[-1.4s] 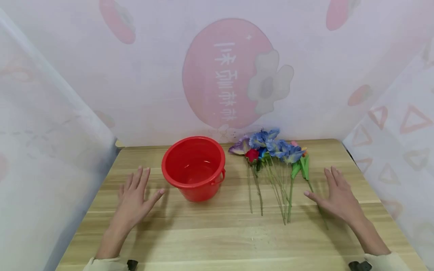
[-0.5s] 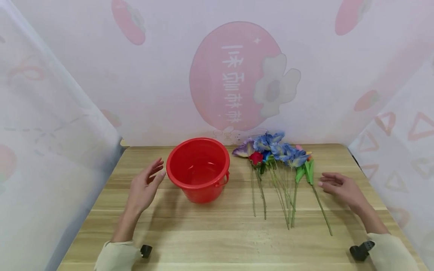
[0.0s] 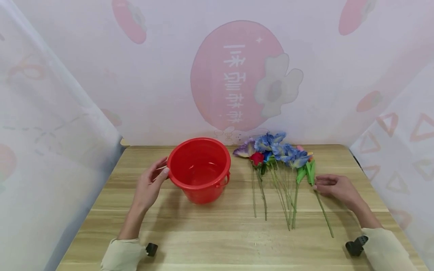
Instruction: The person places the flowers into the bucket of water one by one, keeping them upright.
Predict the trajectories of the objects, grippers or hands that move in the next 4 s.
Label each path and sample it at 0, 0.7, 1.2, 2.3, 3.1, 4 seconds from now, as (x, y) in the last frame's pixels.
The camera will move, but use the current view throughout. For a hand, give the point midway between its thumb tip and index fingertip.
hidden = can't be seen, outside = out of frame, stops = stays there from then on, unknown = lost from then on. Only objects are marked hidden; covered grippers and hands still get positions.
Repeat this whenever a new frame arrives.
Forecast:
pink tulip: (313, 180) (312, 180) (317, 179) (323, 154) (300, 134) (268, 111)
right hand: (305, 181) (303, 184) (311, 182) (312, 160) (288, 141) (256, 117)

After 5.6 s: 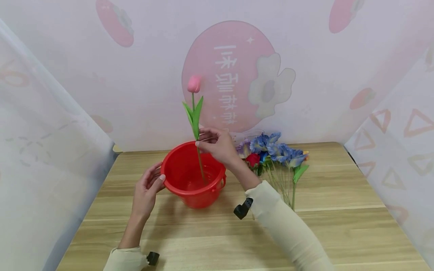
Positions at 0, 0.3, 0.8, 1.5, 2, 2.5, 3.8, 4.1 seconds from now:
pink tulip: (197, 132) (190, 137) (184, 142) (184, 150) (186, 152) stops
right hand: (189, 138) (183, 143) (178, 149) (178, 155) (180, 154) (192, 144) (280, 153) (286, 157)

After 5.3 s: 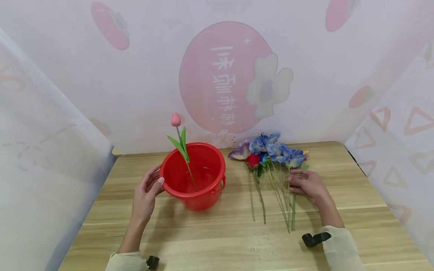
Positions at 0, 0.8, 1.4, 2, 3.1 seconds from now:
blue iris: (290, 169) (295, 164) (300, 154) (274, 143) (234, 128)
right hand: (280, 173) (285, 168) (286, 159) (265, 145) (225, 129)

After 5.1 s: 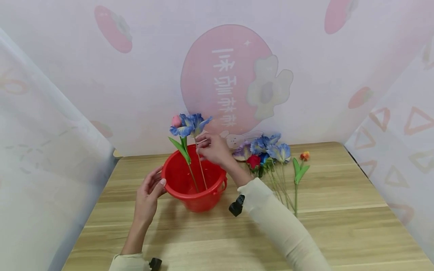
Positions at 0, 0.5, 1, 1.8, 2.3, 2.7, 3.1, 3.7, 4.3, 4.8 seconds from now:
right hand: (188, 146) (185, 150) (184, 152) (193, 151) (219, 146) (245, 147) (263, 149) (282, 154) (278, 161) (273, 165)

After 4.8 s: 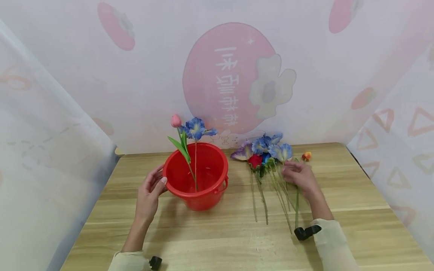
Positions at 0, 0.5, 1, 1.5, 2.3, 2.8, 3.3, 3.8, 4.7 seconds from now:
blue iris: (274, 159) (275, 160) (277, 161) (278, 151) (270, 139) (246, 129) (226, 124) (208, 116) (178, 131)
right hand: (274, 165) (270, 170) (270, 169) (272, 162) (262, 153) (239, 144) (221, 139) (203, 132) (177, 144)

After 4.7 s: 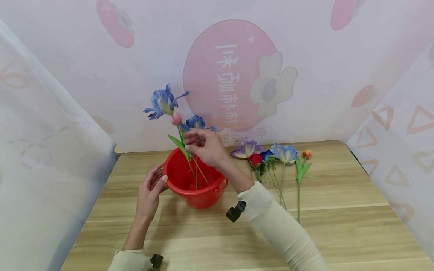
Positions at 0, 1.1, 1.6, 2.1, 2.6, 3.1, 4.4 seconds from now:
blue iris: (178, 129) (177, 148) (177, 151) (175, 154) stops
right hand: (178, 142) (175, 158) (178, 161) (177, 160) (185, 152) (213, 143) (282, 153)

